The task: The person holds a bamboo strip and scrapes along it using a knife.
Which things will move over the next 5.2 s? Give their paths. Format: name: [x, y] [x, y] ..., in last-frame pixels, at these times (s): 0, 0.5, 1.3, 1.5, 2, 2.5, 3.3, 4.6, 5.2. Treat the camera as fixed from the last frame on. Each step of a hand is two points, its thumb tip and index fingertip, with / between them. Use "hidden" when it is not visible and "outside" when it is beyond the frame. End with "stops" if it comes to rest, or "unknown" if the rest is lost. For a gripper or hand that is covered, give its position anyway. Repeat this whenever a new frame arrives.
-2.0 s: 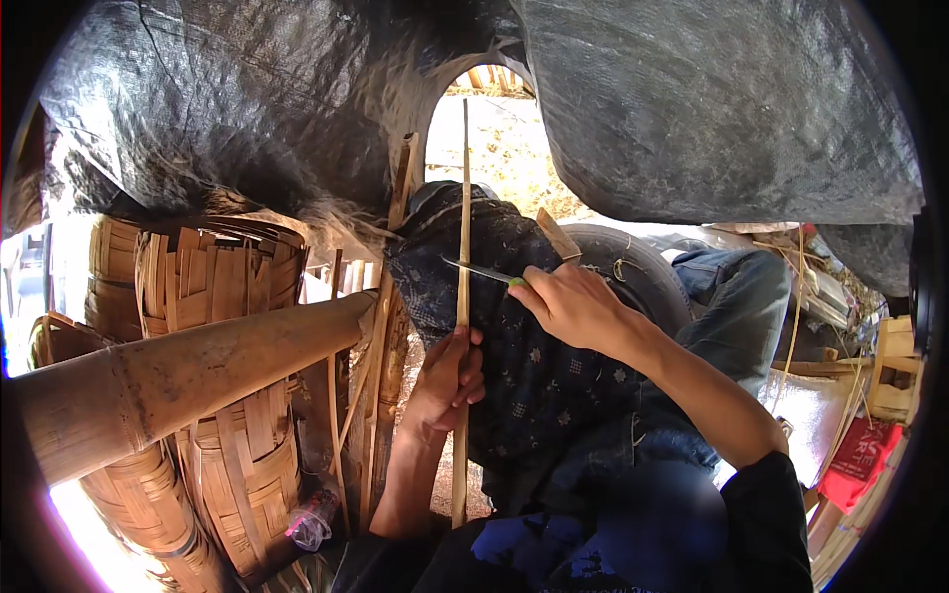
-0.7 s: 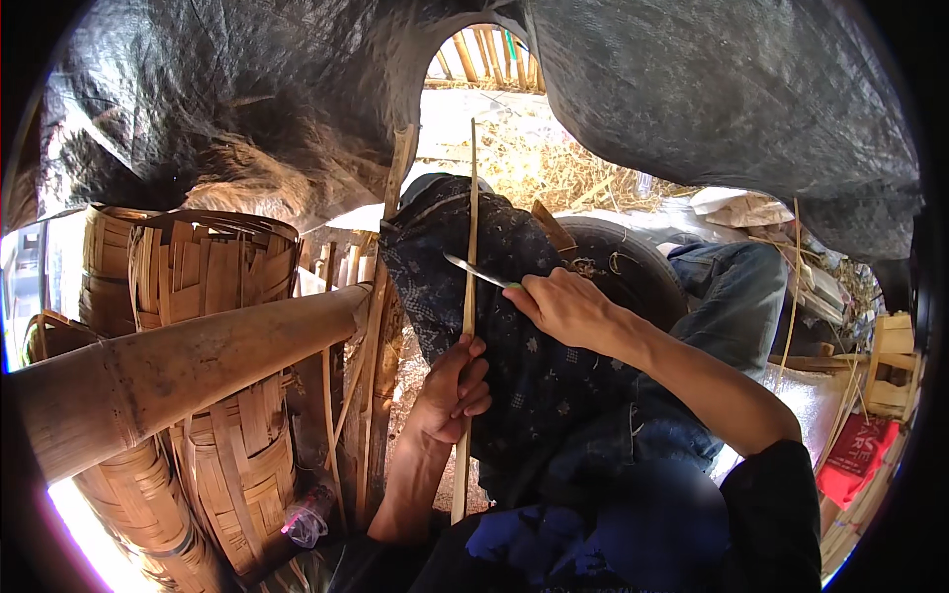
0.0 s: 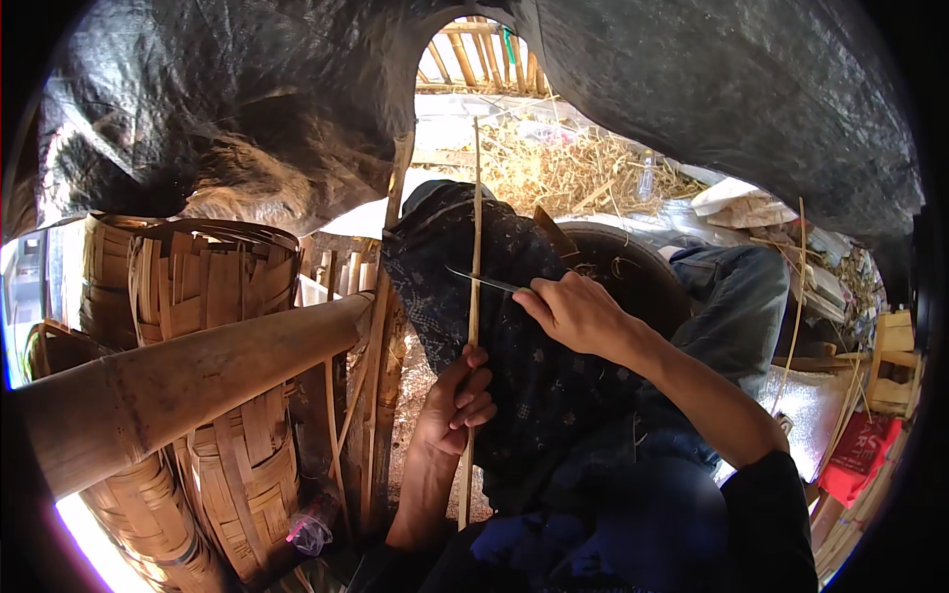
thin bamboo strip: [474, 317] [478, 317] [467, 315] [478, 319] [470, 317] [457, 308] [479, 300] [487, 292] [477, 299]
knife with green handle: [512, 289] [502, 260] [499, 274] [496, 251] [498, 265] [530, 189] [522, 208] [537, 238] [523, 238]
left hand: [467, 353]/[475, 362] [469, 352]/[480, 363] [457, 349]/[465, 363] [465, 356]/[474, 367] [458, 358]/[460, 371] [453, 349]/[474, 361] [479, 339]/[489, 351] stops
right hand: [518, 299]/[547, 306] [506, 265]/[534, 276] [503, 287]/[530, 291] [499, 265]/[526, 275] [507, 273]/[526, 273] [538, 189]/[540, 216] [524, 202]/[542, 211] [538, 232]/[568, 257] [529, 233]/[551, 246]

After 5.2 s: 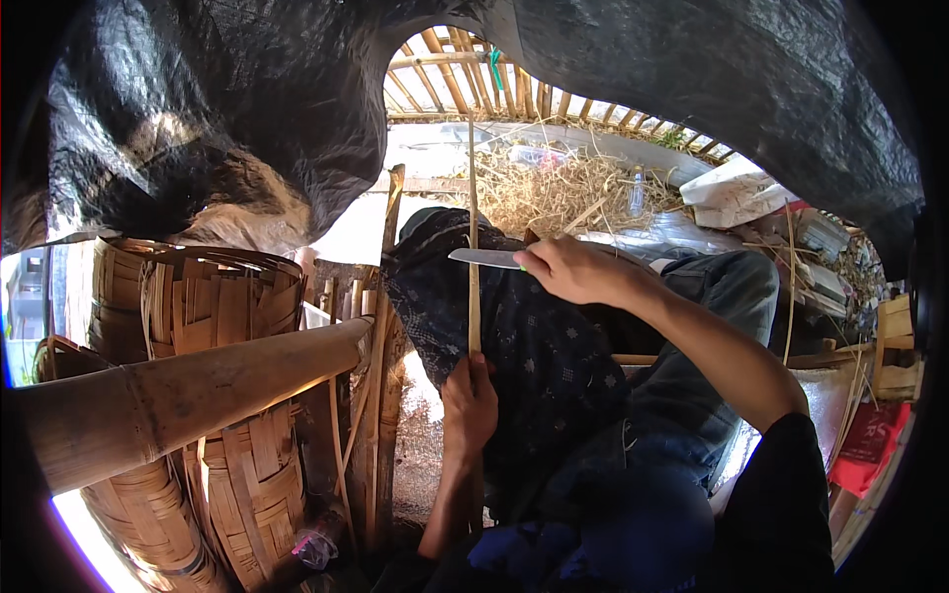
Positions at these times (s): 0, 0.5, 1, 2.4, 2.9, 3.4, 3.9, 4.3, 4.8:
thin bamboo strip: [474, 320] [461, 321] [462, 336] [473, 326] [473, 321] [479, 308] stops
knife with green handle: [516, 261] [515, 228] [495, 262] [507, 269] [502, 265] [508, 235] [521, 234] [528, 249] [505, 271]
left hand: [478, 356]/[484, 364] [465, 358]/[480, 373] [453, 366]/[455, 379] [467, 360]/[470, 369] [468, 351]/[470, 360] [477, 341]/[478, 353] [478, 341]/[482, 350] [478, 338]/[484, 348] [474, 342]/[478, 355]
right hand: [521, 256]/[543, 268] [525, 221]/[537, 236] [500, 260]/[516, 274] [510, 264]/[531, 284] [507, 263]/[520, 279] [512, 238]/[528, 257] [522, 232]/[537, 258] [532, 258]/[540, 263] [511, 281]/[530, 277]

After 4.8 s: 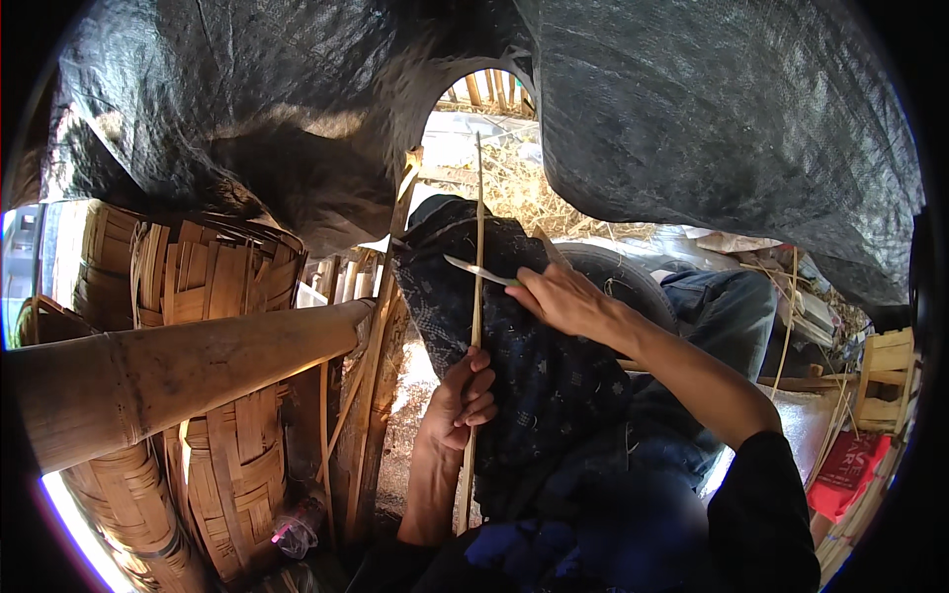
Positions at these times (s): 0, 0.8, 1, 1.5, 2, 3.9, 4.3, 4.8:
thin bamboo strip: [477, 326] [505, 310] [507, 314] [524, 315] [519, 319] [536, 312] stops
knife with green handle: [507, 282] [547, 229] [551, 259] [545, 295] [577, 268] [586, 223] [585, 233] [583, 253]
left hand: [471, 353]/[474, 368] [497, 360]/[514, 378] [506, 361]/[517, 379] [519, 364]/[517, 372] [515, 367]/[514, 376] [535, 365]/[525, 377] [535, 361]/[528, 374] [538, 357]/[528, 370]
right hand: [513, 294]/[532, 291] [552, 222]/[567, 237] [555, 244]/[574, 252] [549, 270]/[570, 296] [579, 278]/[595, 294] [593, 219]/[612, 228] [589, 216]/[611, 228] [585, 241]/[606, 250]

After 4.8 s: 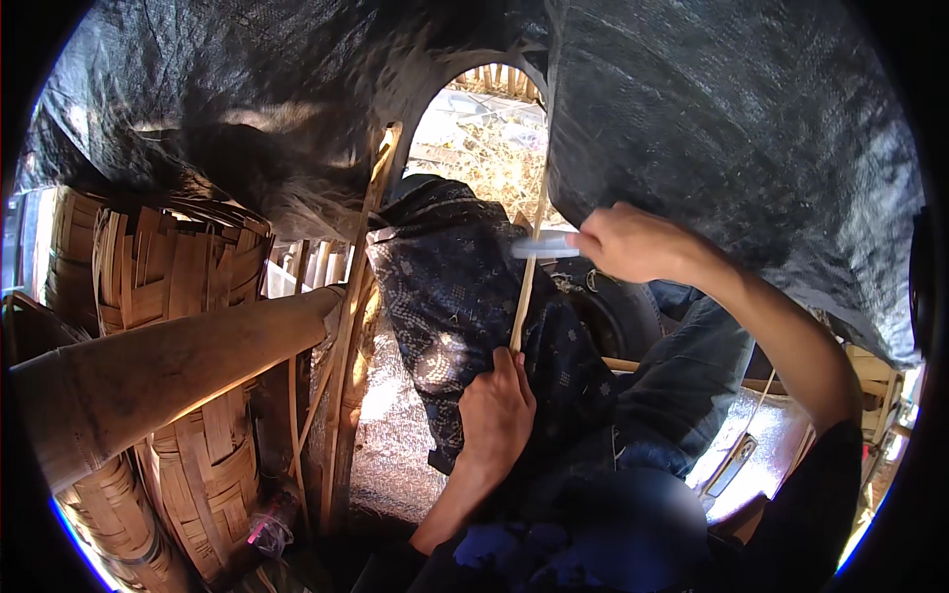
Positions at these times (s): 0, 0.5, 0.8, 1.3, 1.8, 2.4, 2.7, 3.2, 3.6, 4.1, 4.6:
thin bamboo strip: [522, 308] [510, 305] [509, 309] [516, 316] [520, 323] [524, 319] [524, 315] [525, 314] [519, 306] [471, 318] [456, 316]
knife with green handle: [575, 246] [570, 240] [575, 241] [564, 285] [556, 295] [558, 249] [566, 286] [573, 271] [583, 215] [525, 266] [509, 271]
left hand: [522, 356]/[511, 369] [506, 353]/[509, 367] [504, 352]/[509, 369] [518, 357]/[508, 368] [522, 358]/[510, 371] [521, 365]/[510, 377] [519, 362]/[510, 371] [520, 365]/[511, 375] [513, 358]/[512, 372] [467, 363]/[481, 382] [447, 363]/[455, 374]
right hand: [580, 234]/[600, 244] [578, 236]/[590, 243] [584, 247]/[598, 253] [569, 293]/[596, 295] [553, 303]/[580, 307] [564, 259]/[588, 266] [575, 295]/[599, 296] [582, 275]/[606, 282] [582, 237]/[593, 233] [532, 272]/[559, 277] [518, 280]/[534, 275]

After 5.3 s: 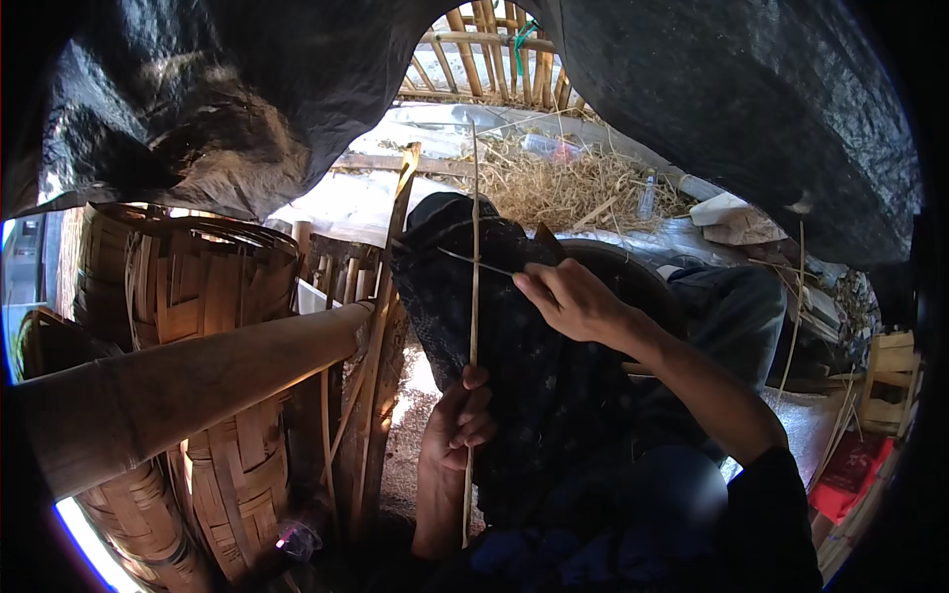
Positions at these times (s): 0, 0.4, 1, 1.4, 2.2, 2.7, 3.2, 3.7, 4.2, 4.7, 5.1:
thin bamboo strip: [474, 328] [475, 327] [484, 329] [477, 328] [482, 327] [484, 323] [500, 321] stops
knife with green handle: [510, 274] [515, 279] [504, 216] [519, 289] [525, 287] [524, 222] [555, 291] [542, 239] [546, 292] [535, 291] [528, 285]
left hand: [461, 372]/[468, 383] [468, 369]/[476, 385] [472, 373]/[476, 385] [466, 372]/[472, 383] [469, 374]/[474, 388] [475, 373]/[490, 387] [497, 369]/[510, 384] [498, 371]/[511, 384] [503, 367]/[509, 377] [506, 368]/[505, 370] [504, 366]/[504, 368]
right hand: [526, 292]/[527, 273] [518, 293]/[545, 297] [505, 232]/[521, 236] [520, 297]/[547, 300] [526, 295]/[549, 297] [526, 223]/[543, 230] [556, 302]/[584, 308] [541, 256]/[560, 261] [548, 302]/[576, 309] [532, 300]/[560, 312] [527, 294]/[549, 308]

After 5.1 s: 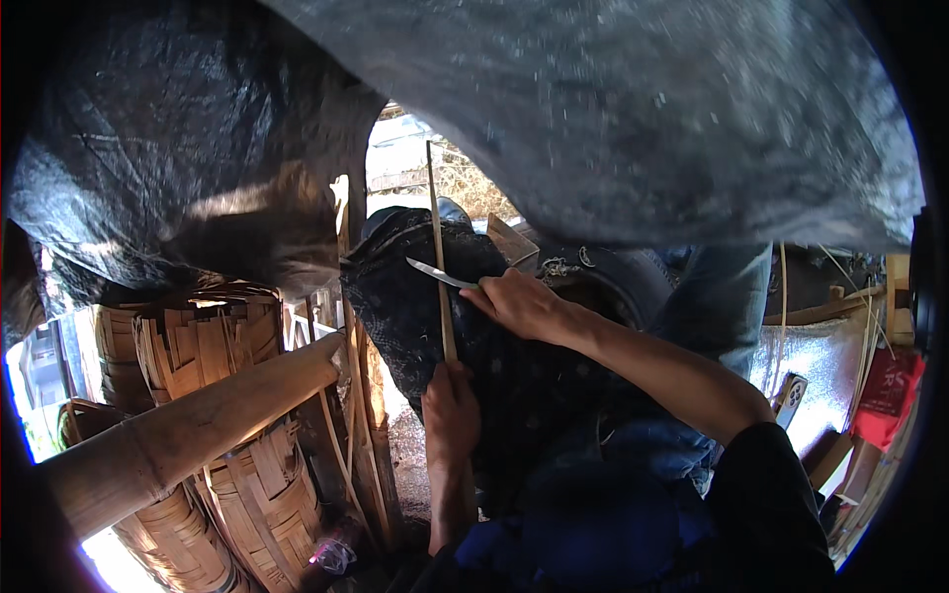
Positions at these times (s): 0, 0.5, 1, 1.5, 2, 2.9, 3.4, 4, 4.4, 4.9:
knife with green handle: [467, 286] [471, 282] [456, 287] [472, 301] [481, 290] [460, 286] [466, 278] [458, 241] [471, 284] [472, 256]
left hand: [454, 369]/[459, 370] [456, 368]/[471, 379] [453, 383]/[467, 390] [460, 381]/[476, 390] [456, 380]/[473, 390] [458, 379]/[468, 386] [459, 378]/[473, 387] [461, 382]/[477, 392] [450, 379]/[469, 388] [453, 386]/[469, 393]
right hand: [466, 296]/[496, 302] [496, 297]/[479, 278] [455, 290]/[483, 291] [484, 314]/[492, 301] [484, 300]/[506, 298] [458, 291]/[489, 297] [463, 290]/[489, 288] [485, 261]/[474, 245] [485, 299]/[490, 286] [480, 272]/[492, 265]

